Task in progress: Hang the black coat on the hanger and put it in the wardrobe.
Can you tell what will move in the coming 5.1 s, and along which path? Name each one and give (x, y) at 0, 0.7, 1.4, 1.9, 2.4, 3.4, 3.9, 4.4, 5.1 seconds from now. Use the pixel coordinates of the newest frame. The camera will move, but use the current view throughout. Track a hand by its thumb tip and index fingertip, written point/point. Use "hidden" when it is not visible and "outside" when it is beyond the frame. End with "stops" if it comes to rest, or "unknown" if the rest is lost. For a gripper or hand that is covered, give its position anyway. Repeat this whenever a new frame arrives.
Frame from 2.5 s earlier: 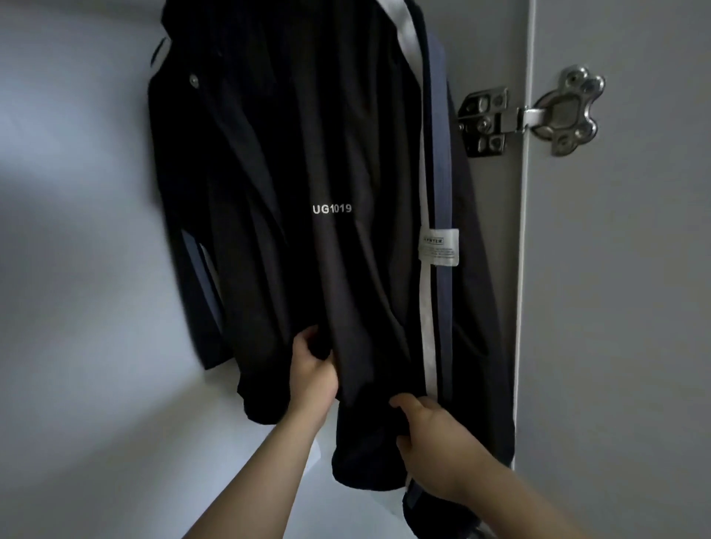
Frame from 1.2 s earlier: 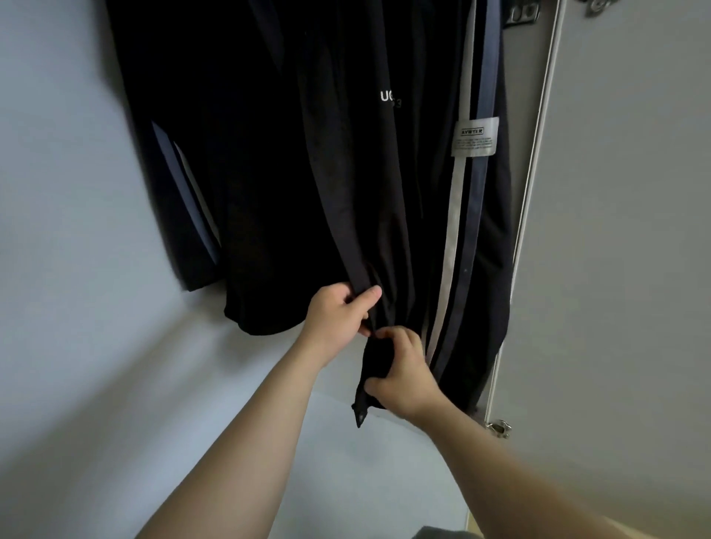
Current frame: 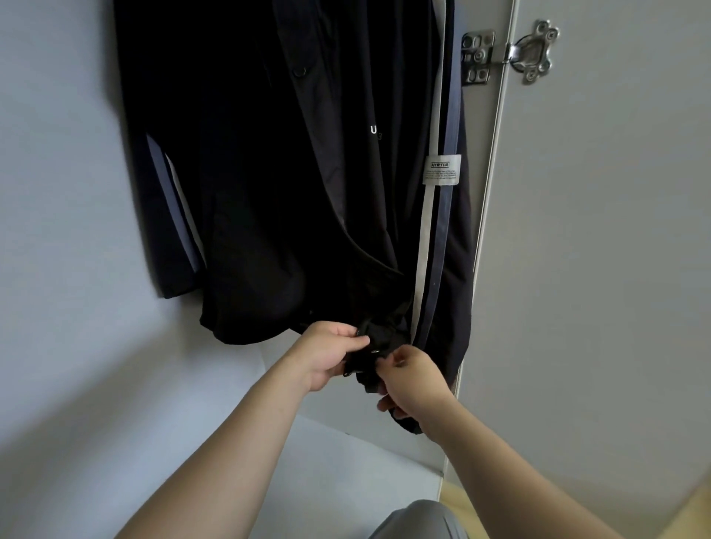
black coat with striped sleeves: (311, 156) (308, 163) (309, 160) (310, 162) (309, 166) (307, 172) (305, 170) (309, 169) (305, 175)
left hand: (368, 344)/(374, 343) (386, 359)/(386, 346) (322, 315)/(312, 330) (334, 344)/(331, 335) (338, 363)/(341, 367) (331, 368)/(335, 367) (335, 371)/(336, 371) (344, 361)/(338, 371) (355, 375)/(355, 362)
right hand: (378, 360)/(382, 368) (374, 392)/(369, 401) (375, 384)/(371, 388) (379, 375)/(375, 378) (369, 375)/(365, 380) (355, 378)/(349, 384) (350, 378)/(346, 384) (353, 378)/(349, 381) (354, 370)/(352, 378)

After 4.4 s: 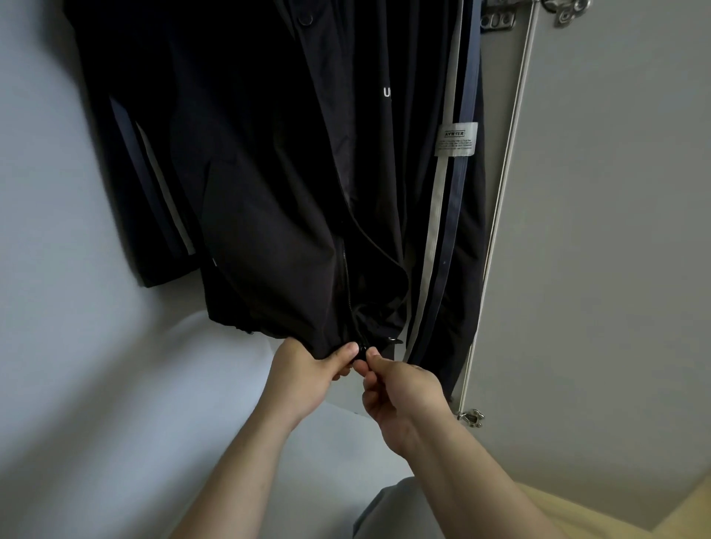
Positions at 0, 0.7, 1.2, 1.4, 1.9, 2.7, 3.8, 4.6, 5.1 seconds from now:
left hand: (353, 341)/(347, 352) (365, 355)/(365, 342) (341, 345)/(347, 338) (333, 350)/(339, 351) (325, 356)/(332, 351) (308, 331)/(273, 331) (323, 280)/(322, 278) (310, 283)/(301, 290) (326, 255)/(315, 259)
right hand: (363, 358)/(359, 362) (364, 350)/(362, 358) (353, 374)/(347, 321) (333, 367)/(336, 340) (340, 351)/(333, 345) (341, 303)/(334, 302) (336, 253)/(326, 248) (315, 221)/(318, 225) (357, 226)/(349, 219)

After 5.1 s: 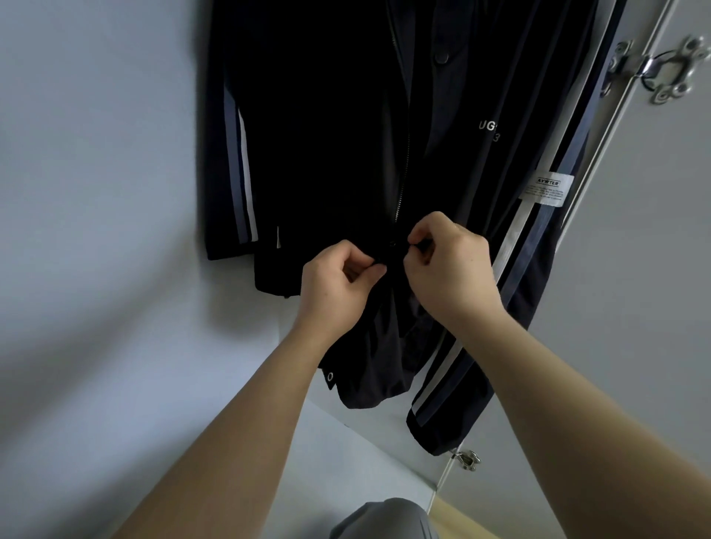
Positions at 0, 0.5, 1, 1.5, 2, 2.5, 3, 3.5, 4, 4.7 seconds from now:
left hand: (380, 266)/(369, 268) (384, 271)/(372, 274) (380, 269)/(368, 274) (382, 271)/(373, 274) (382, 270)/(374, 276) (381, 272)/(375, 273) (383, 280)/(375, 267) (381, 276)/(376, 265) (374, 264)/(364, 250) (382, 228)/(374, 227)
right hand: (420, 246)/(415, 238) (419, 248)/(439, 231) (434, 237)/(433, 229) (435, 215)/(447, 200) (504, 162)/(479, 171) (435, 253)/(426, 250) (414, 264)/(414, 246) (392, 247)/(393, 255) (392, 264)/(387, 252) (458, 150)/(461, 162)

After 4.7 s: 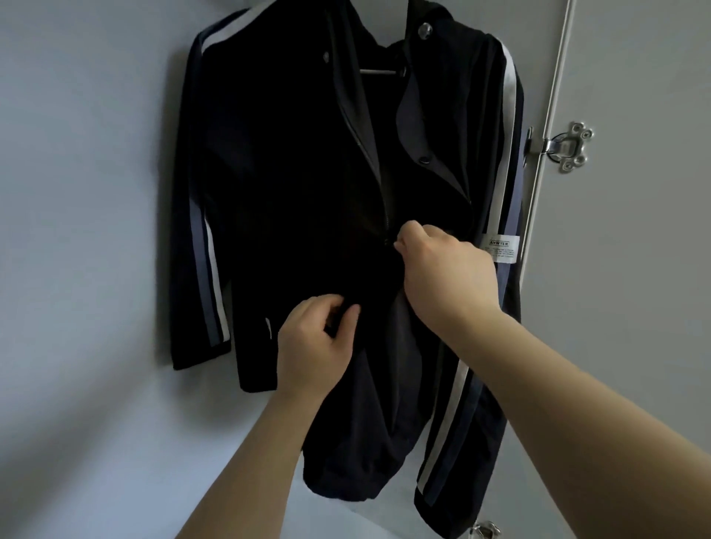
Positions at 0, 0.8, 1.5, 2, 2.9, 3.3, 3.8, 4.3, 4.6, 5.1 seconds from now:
black coat with striped sleeves: (355, 250) (356, 243) (361, 244) (359, 234) (363, 236) (367, 240) (357, 234) (360, 228) (362, 212) (358, 207)
left hand: (352, 306)/(344, 304) (347, 260)/(341, 275) (376, 181)/(367, 201) (351, 114)/(350, 111) outside outside (335, 101)/(335, 122) (374, 135)/(356, 161) (379, 121)/(357, 145) (393, 60)/(374, 96)
right hand: (406, 234)/(411, 242) (418, 137)/(425, 144) (404, 111)/(403, 112) (396, 97)/(402, 91) (383, 157)/(378, 151) (372, 125)/(377, 130) (382, 117)/(377, 106) (393, 56)/(395, 63) outside outside

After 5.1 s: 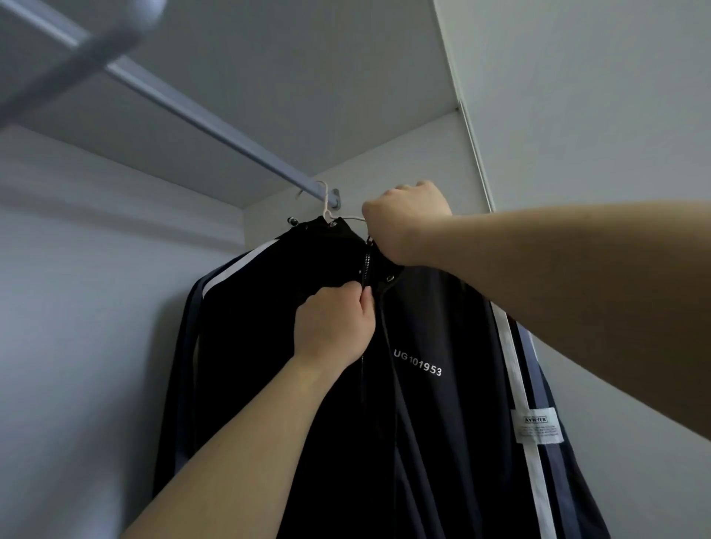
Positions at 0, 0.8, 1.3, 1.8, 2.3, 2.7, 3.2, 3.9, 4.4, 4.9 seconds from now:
black coat with striped sleeves: (361, 422) (356, 423) (365, 436) (363, 440) (365, 435) (369, 431) (365, 437) (367, 434) (373, 425) (368, 421)
left hand: (367, 285)/(357, 313) (357, 306)/(346, 332) (386, 243)/(361, 259) (352, 230)/(342, 223) (347, 239)/(338, 239) (346, 239)/(335, 237) (345, 239)/(333, 240) (362, 323)/(348, 327) (363, 304)/(358, 316) (366, 276)/(359, 280)
right hand: (383, 221)/(375, 224) (371, 230)/(383, 217) (426, 235)/(400, 222) (451, 270)/(437, 267) (464, 262)/(433, 247) (455, 280)/(420, 263) (439, 286)/(404, 271) (432, 341)/(404, 320) (366, 273)/(371, 300) (371, 290)/(367, 294)

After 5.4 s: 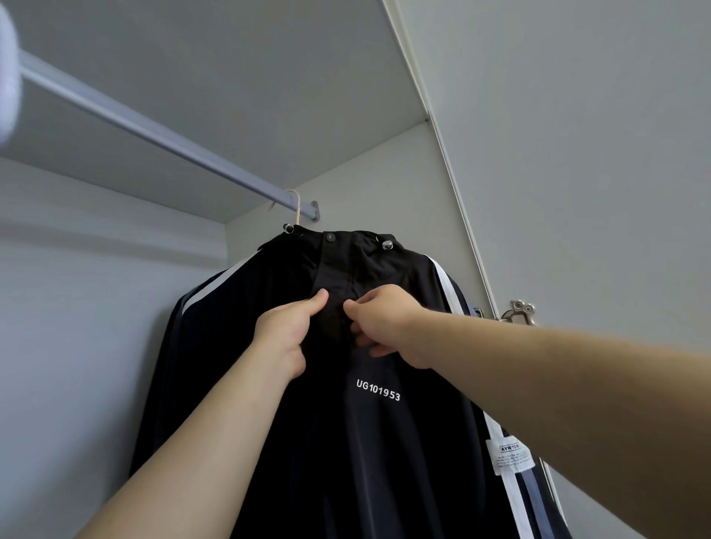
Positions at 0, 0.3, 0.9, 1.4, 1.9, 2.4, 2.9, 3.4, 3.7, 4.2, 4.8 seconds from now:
black coat with striped sleeves: (333, 433) (333, 441) (349, 466) (342, 439) (350, 444) (337, 458) (333, 467) (334, 463) (332, 466) (333, 461) (333, 441)
left hand: (335, 294)/(330, 305) (334, 300)/(317, 306) outside outside outside outside outside outside outside outside (345, 512)/(318, 503)
right hand: (344, 300)/(349, 316) (344, 317)/(352, 331) outside outside outside outside outside outside outside outside outside

